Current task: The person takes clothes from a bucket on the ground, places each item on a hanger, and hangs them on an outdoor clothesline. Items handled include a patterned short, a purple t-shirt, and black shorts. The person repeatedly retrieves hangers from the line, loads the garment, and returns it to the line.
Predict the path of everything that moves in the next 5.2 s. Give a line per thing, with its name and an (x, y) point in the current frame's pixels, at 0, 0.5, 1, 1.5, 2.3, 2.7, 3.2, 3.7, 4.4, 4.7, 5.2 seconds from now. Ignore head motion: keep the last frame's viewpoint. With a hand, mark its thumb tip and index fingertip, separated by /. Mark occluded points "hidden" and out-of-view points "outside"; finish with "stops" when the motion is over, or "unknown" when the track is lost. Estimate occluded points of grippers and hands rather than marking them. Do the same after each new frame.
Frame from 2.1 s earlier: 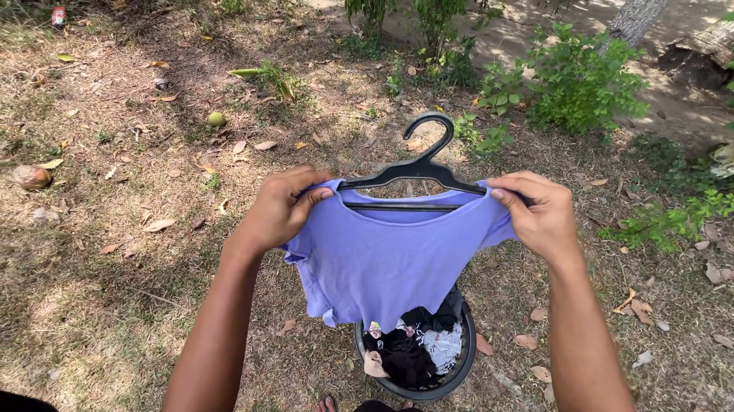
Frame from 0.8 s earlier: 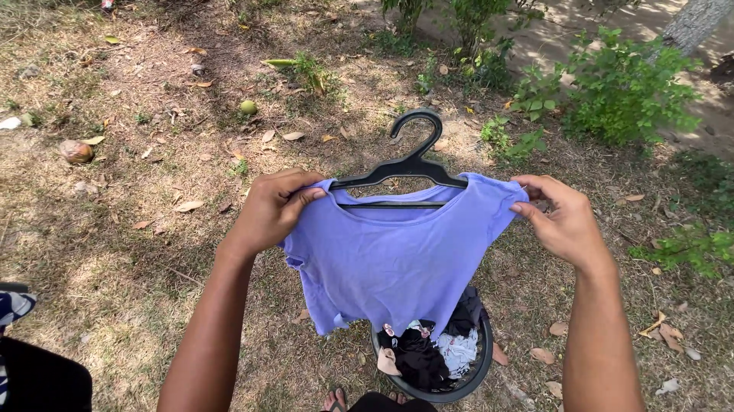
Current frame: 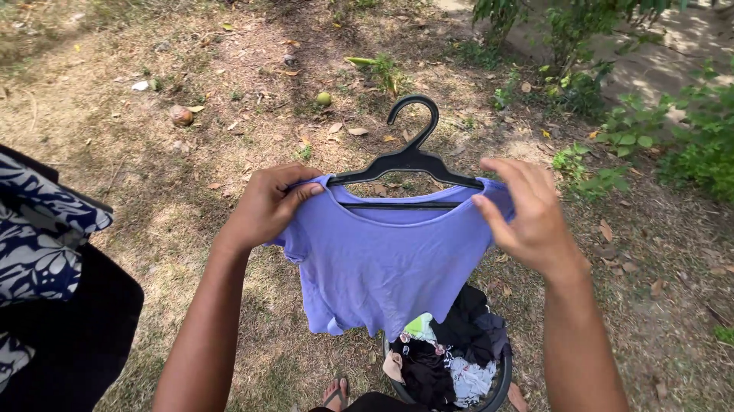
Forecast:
purple t-shirt: (388, 263) (344, 276) (282, 301) (225, 326) (102, 331) (42, 318) outside outside outside outside outside
black plastic hanger: (407, 160) (341, 166) (269, 187) (176, 223) (50, 241) outside outside outside outside outside outside
left hand: (321, 187)/(326, 181) (259, 210)/(263, 201) (192, 237)/(170, 217) (205, 218)/(182, 206) outside outside outside outside outside outside outside
right hand: (475, 200)/(482, 162) (375, 181)/(369, 153) (312, 203)/(306, 180) (217, 257)/(214, 224) (88, 241)/(54, 217) (12, 194)/outside outside outside outside outside outside

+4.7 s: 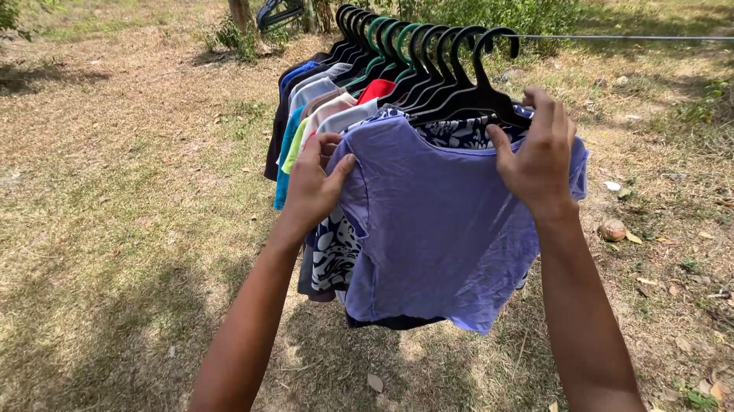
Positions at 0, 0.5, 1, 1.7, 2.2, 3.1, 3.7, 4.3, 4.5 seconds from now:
purple t-shirt: (442, 229) (423, 235) stops
black plastic hanger: (482, 98) (456, 118) (456, 118) hidden hidden hidden hidden hidden hidden
left hand: (350, 153)/(341, 135) (372, 245)/(379, 231) (448, 338)/(461, 327) outside outside outside outside outside outside
right hand: (490, 128)/(527, 92) (481, 221)/(483, 225) (521, 327)/(522, 335) outside outside outside outside outside outside

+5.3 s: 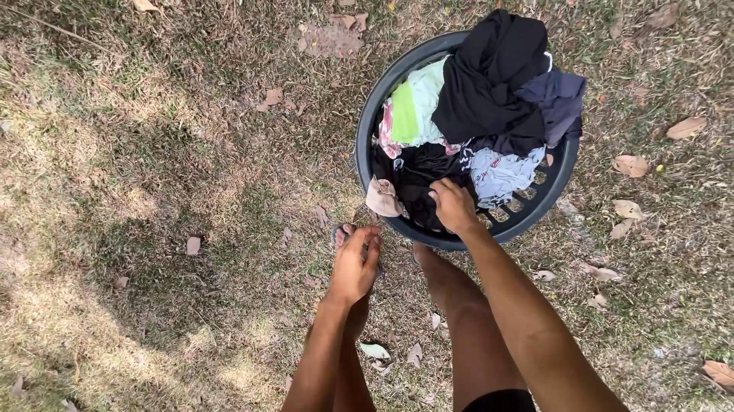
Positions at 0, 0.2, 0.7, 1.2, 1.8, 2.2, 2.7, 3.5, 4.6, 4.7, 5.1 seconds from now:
black shorts: (422, 185) (425, 188) (447, 219) (530, 326) outside hidden hidden hidden outside outside outside
left hand: (378, 243)/(381, 231) (377, 249)/(380, 236) (395, 283)/(401, 265) (424, 335)/(434, 312) (469, 376)/(458, 336) outside unknown
right hand: (430, 192)/(430, 188) (447, 193)/(447, 189) (497, 220)/(491, 221) (622, 332)/(606, 337) unknown

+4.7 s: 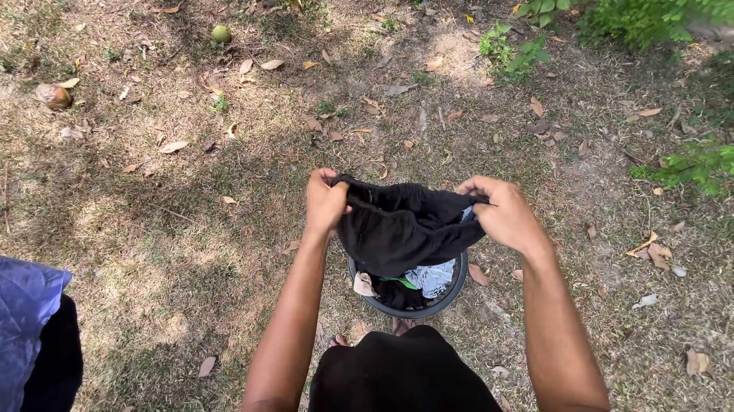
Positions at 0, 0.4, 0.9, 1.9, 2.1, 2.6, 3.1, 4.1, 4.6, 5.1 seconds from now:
black shorts: (404, 229) (442, 246) (450, 237) (439, 262) (433, 262) (426, 264) (424, 269) (420, 252) stops
left hand: (347, 183)/(337, 177) (402, 216)/(402, 228) (411, 242)/(408, 237) (435, 219)/(418, 229) (423, 238)/(413, 237) (409, 245)/(405, 245) (392, 244)/(395, 244) (344, 245)/(346, 241) (254, 293)/(249, 283) outside
right hand: (480, 212)/(457, 200) (469, 200)/(445, 189) (505, 200)/(481, 182) (519, 221)/(506, 208) (511, 227)/(499, 218) (479, 232)/(473, 227) (458, 217)/(452, 213) (373, 225)/(368, 228) (286, 263)/(288, 270) (140, 382)/(152, 382)

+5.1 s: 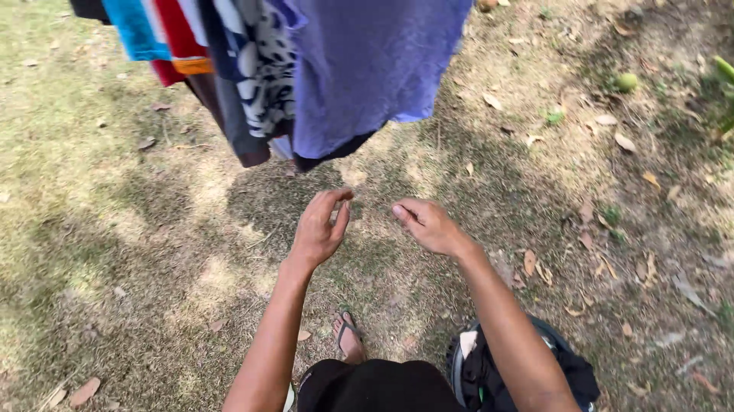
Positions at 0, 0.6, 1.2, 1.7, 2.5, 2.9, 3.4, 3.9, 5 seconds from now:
left hand: (346, 205)/(354, 194) (202, 125)/(202, 109) (99, 106)/(86, 87) (52, 58)/(47, 44) outside outside outside outside outside
right hand: (398, 212)/(393, 218) (263, 115)/(262, 125) (171, 75)/(175, 86) (117, 17)/(123, 31) outside outside outside outside outside

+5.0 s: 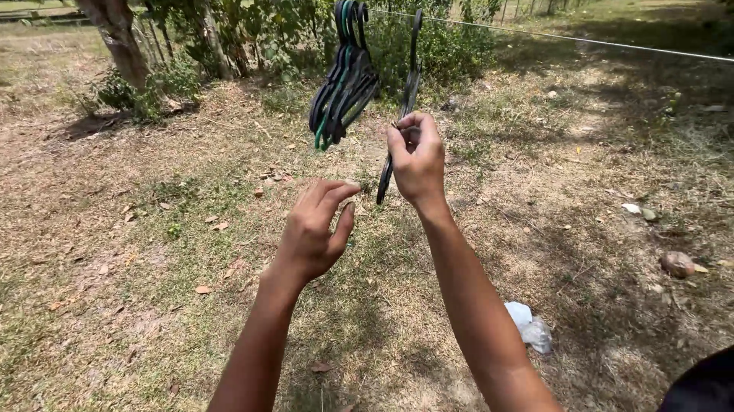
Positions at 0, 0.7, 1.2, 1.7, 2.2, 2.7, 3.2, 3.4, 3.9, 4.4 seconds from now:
black plastic hanger: (409, 97) (379, 211) (381, 277) (396, 357) outside outside hidden hidden hidden hidden
left hand: (353, 206)/(361, 191) (354, 275)/(360, 250) (341, 331)/(378, 312) (374, 390)/(389, 388) outside outside outside unknown
right hand: (394, 129)/(400, 123) (373, 262)/(383, 251) (395, 373)/(397, 355) outside outside outside unknown

